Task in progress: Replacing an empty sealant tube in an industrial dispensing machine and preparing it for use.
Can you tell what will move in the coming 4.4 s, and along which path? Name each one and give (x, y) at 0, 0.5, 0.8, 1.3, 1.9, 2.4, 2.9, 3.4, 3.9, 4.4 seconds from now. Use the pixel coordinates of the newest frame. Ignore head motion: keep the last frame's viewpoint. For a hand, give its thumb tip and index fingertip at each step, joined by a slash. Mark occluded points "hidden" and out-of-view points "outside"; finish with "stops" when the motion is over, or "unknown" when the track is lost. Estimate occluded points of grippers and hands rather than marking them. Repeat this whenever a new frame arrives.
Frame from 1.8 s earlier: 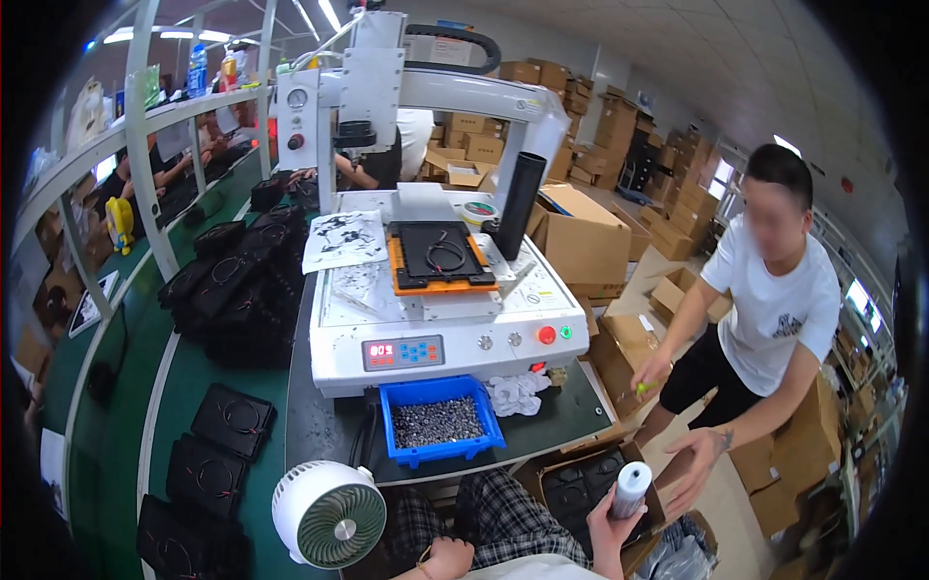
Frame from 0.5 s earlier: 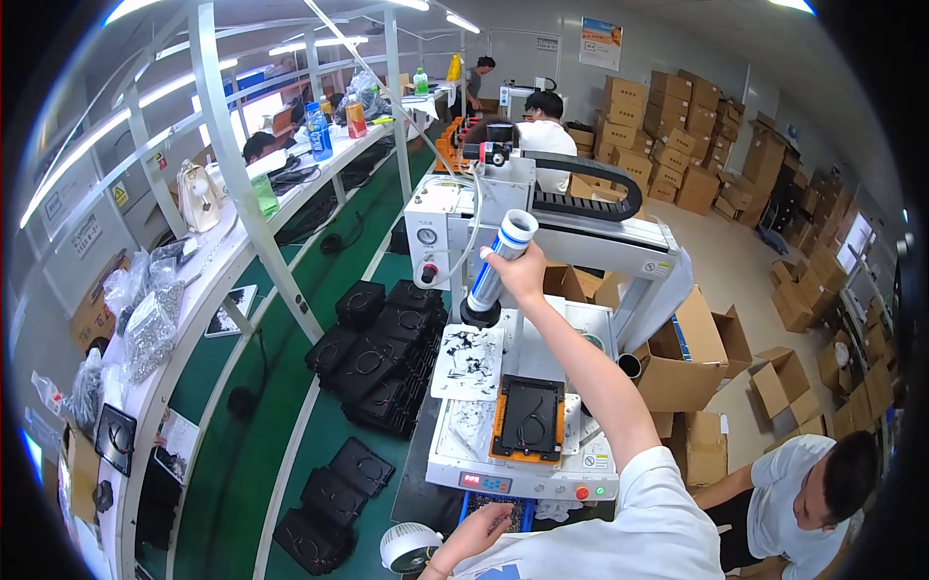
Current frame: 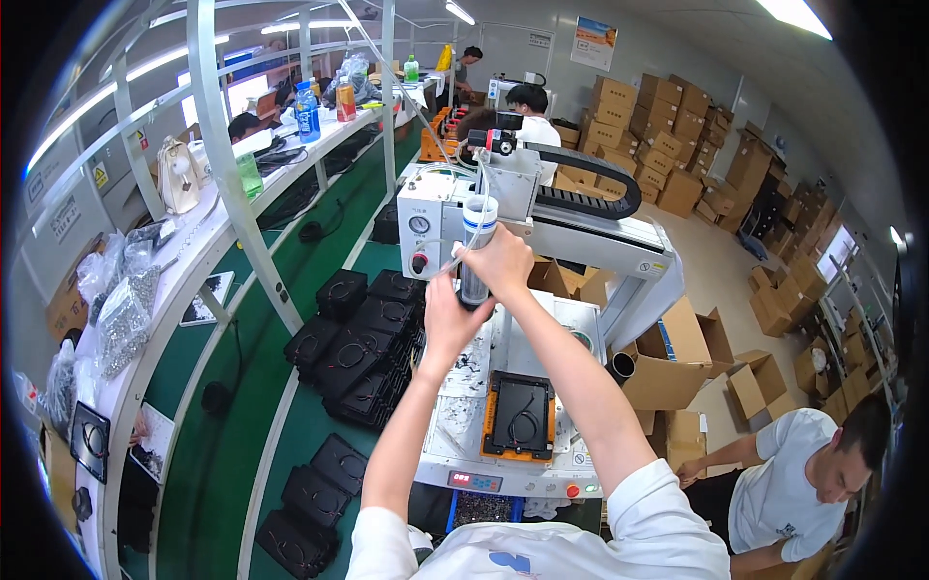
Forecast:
left hand: (482, 300)/(452, 269) (495, 276)/(472, 257) (491, 278)/(467, 263) (489, 272)/(463, 260) (493, 268)/(460, 249) (493, 267)/(460, 254) (498, 261)/(458, 251) (492, 266)/(460, 255) (499, 270)/(465, 256) (499, 267)/(463, 254)
right hand: (456, 249)/(484, 240) (475, 225)/(498, 204) (465, 224)/(495, 207) (456, 220)/(491, 202) (458, 220)/(492, 203) (466, 216)/(496, 199) (457, 217)/(490, 204) (462, 218)/(490, 204) (458, 213)/(486, 206) (451, 219)/(478, 207)

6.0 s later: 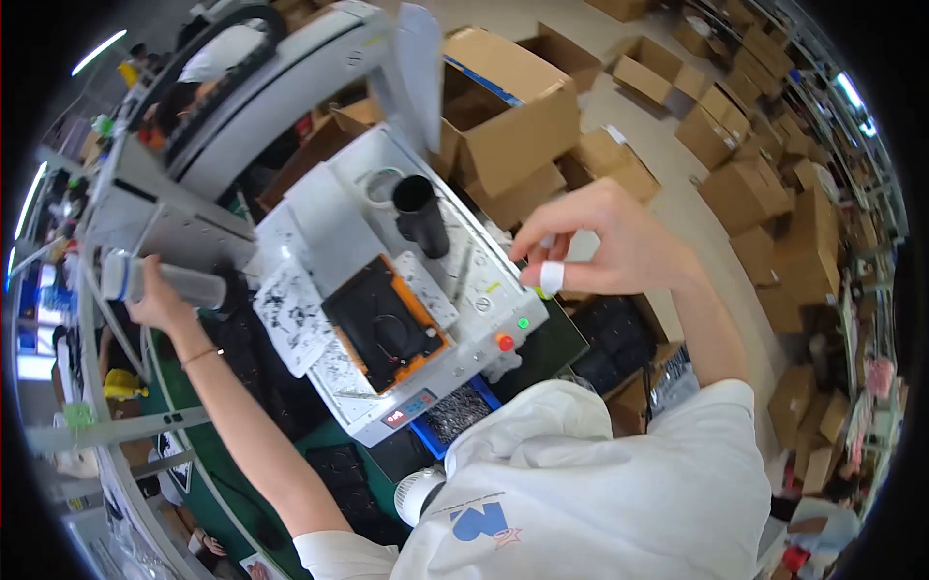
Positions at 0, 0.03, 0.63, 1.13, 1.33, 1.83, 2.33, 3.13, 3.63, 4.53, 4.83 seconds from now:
white and blue sealant tube: (164, 281) (164, 282) (162, 274) (180, 294) (175, 288) (164, 274) (172, 278) (166, 274) (162, 279) stops
black cylindrical sleeve: (421, 216) (421, 216) (421, 216) (421, 216) (421, 216) (421, 216) (421, 216) (435, 223) (437, 221) (412, 186) (300, 140)
left hand: (157, 252)/(143, 255) (160, 249)/(144, 254) (187, 237)/(156, 268) (191, 244)/(146, 243) (192, 244)/(149, 236) (167, 240)/(158, 263) (174, 242)/(165, 250) (155, 238)/(145, 260) (154, 235)/(144, 249) (158, 231)/(148, 244) (160, 230)/(132, 249)
right hand: (529, 270)/(524, 249) (522, 272)/(513, 252) (141, 278)/(121, 259) (121, 270)/(121, 263) (122, 260)/(125, 244) (270, 171)/(247, 136) (434, 200)/(418, 146) (434, 240)/(428, 184) (433, 236)/(429, 197) (419, 193)/(424, 153) (310, 129)/(322, 78)

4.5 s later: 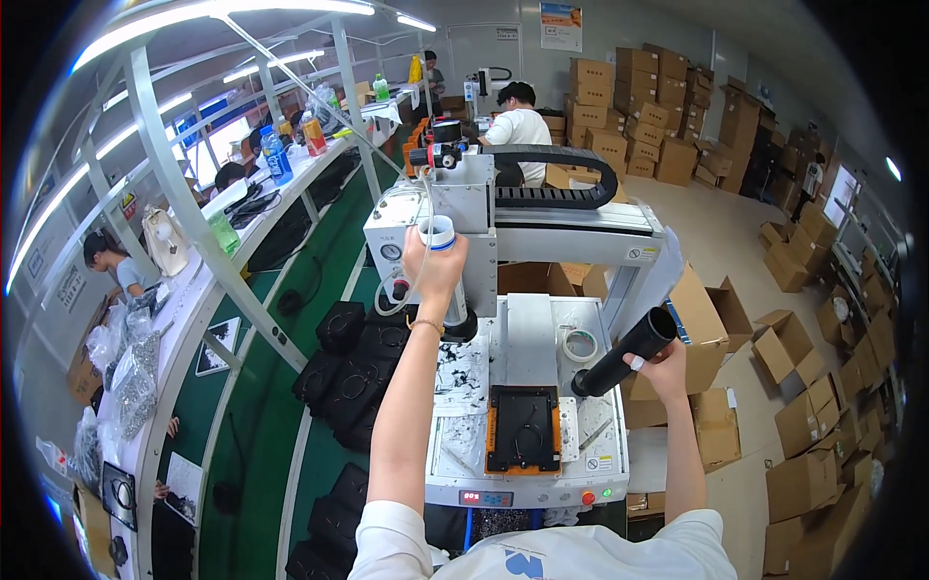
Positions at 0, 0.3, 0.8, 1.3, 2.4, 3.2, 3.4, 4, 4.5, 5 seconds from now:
black cylindrical sleeve: (626, 352) (619, 288) (447, 160) (433, 266) (432, 275) (434, 274) (434, 275) (451, 266) (430, 275) (434, 275)
clear air hose: (420, 273) (420, 273) (347, 227) (335, 221) (328, 219) (332, 235) (387, 264) (387, 264) (323, 230) (326, 220)
left hand: (455, 232)/(439, 231) (461, 234)/(427, 220) (355, 223)/(364, 204) (333, 222)/(345, 203) (334, 220)/(352, 197) (356, 232)/(364, 210) (446, 274)/(413, 243) (479, 293)/(443, 273) (331, 223)/(360, 213) (329, 213)/(358, 204)
right hand: (625, 359)/(639, 336) (624, 285)/(639, 260) (445, 133)/(458, 125) (423, 253)/(442, 226) (410, 232)/(459, 208) (422, 239)/(459, 207) (428, 242)/(466, 207) (429, 245)/(462, 212) (414, 243)/(449, 209) (425, 232)/(450, 207)

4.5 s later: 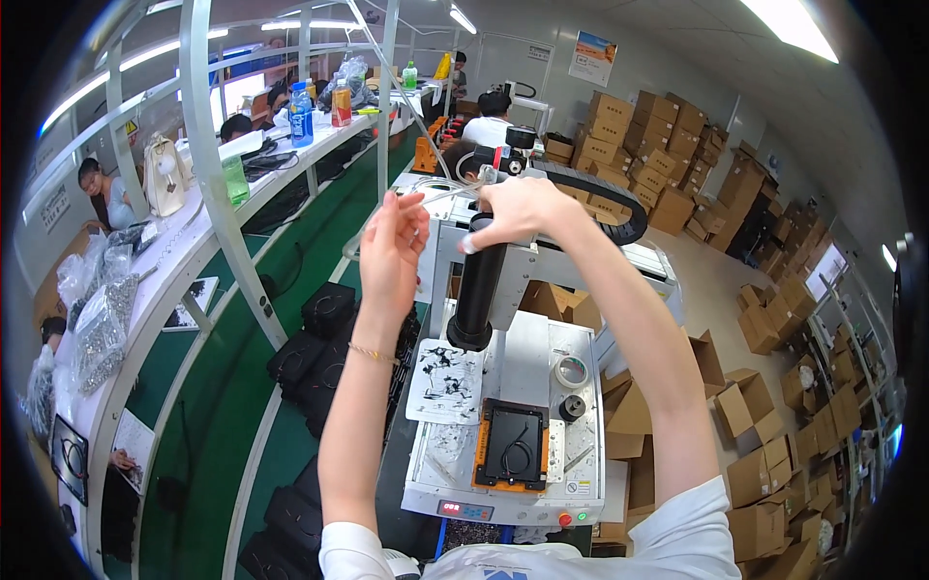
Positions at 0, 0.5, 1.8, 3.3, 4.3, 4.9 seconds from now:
clear air hose: (398, 203) (401, 193) (397, 198) (408, 202) (410, 213) (419, 223)
left hand: (386, 198)/(417, 196) (385, 187)/(416, 186) (391, 183)/(420, 184) (404, 186)/(432, 190) (405, 200)/(429, 202) (407, 211)/(432, 217)
right hand: (464, 242)/(498, 216) (475, 233)/(500, 215) (480, 242)/(488, 203) (463, 247)/(484, 206) (459, 248)/(453, 215) (464, 242)/(465, 217)

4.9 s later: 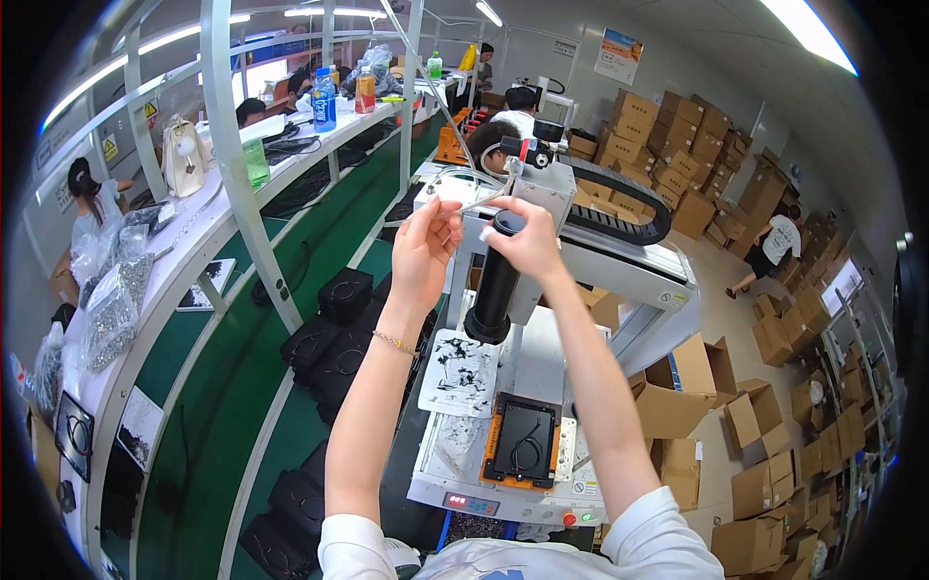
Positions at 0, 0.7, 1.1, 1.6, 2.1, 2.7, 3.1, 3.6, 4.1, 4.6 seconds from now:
clear air hose: (443, 210) (449, 216) (450, 217) (452, 224) (449, 222) (453, 227) (454, 231) (460, 232) (458, 231) (471, 262)
left hand: (430, 197)/(456, 205) (436, 207)/(461, 213) (429, 207)/(457, 215) (436, 213)/(466, 219) (442, 209)/(472, 217) (441, 216)/(468, 220) (442, 220)/(467, 224) (444, 223)/(471, 228) (443, 223)/(473, 231) (509, 289)/(485, 249)
right hand: (488, 232)/(490, 207) (487, 225)/(515, 194) (485, 233)/(477, 202) (492, 237)/(496, 201) (483, 216)/(500, 198) (486, 219)/(495, 198) (487, 238)/(478, 203) (487, 234)/(488, 203) (488, 230)/(478, 192) (484, 223)/(490, 190)

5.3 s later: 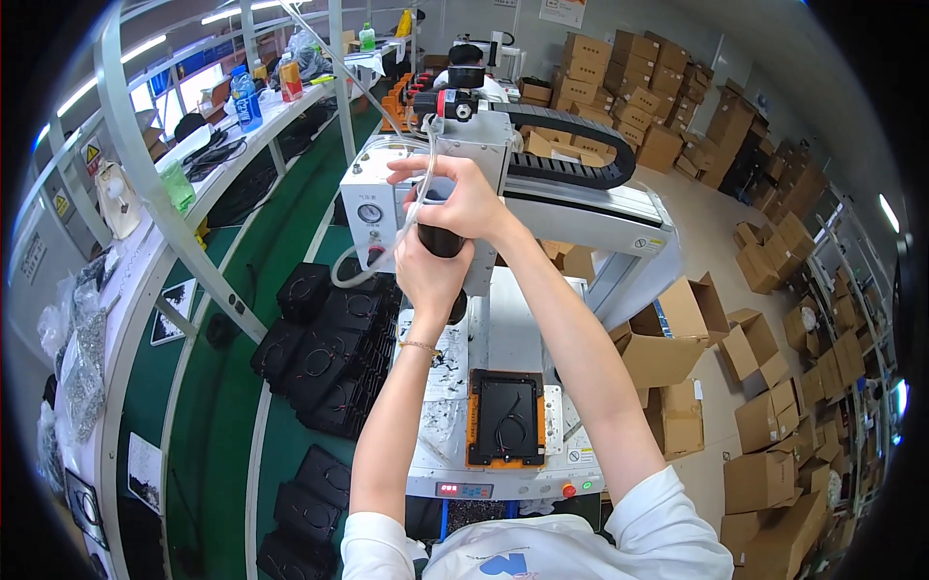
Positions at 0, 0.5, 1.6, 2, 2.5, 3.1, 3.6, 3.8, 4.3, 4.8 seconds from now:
left hand: (466, 235)/(427, 226) (472, 240)/(437, 220) (464, 241)/(437, 212) (465, 241)/(439, 214) (465, 241)/(439, 213) (461, 227)/(427, 212) (464, 232)/(434, 216) (462, 232)/(435, 217) (466, 258)/(427, 260) (467, 259)/(434, 250)
right hand: (411, 211)/(389, 172) (410, 198)/(401, 156) (412, 203)/(399, 157) (411, 202)/(400, 158) (407, 202)/(400, 166) (412, 208)/(392, 175) (407, 202)/(399, 166) (402, 202)/(400, 166) (412, 220)/(394, 173) (412, 209)/(412, 148)

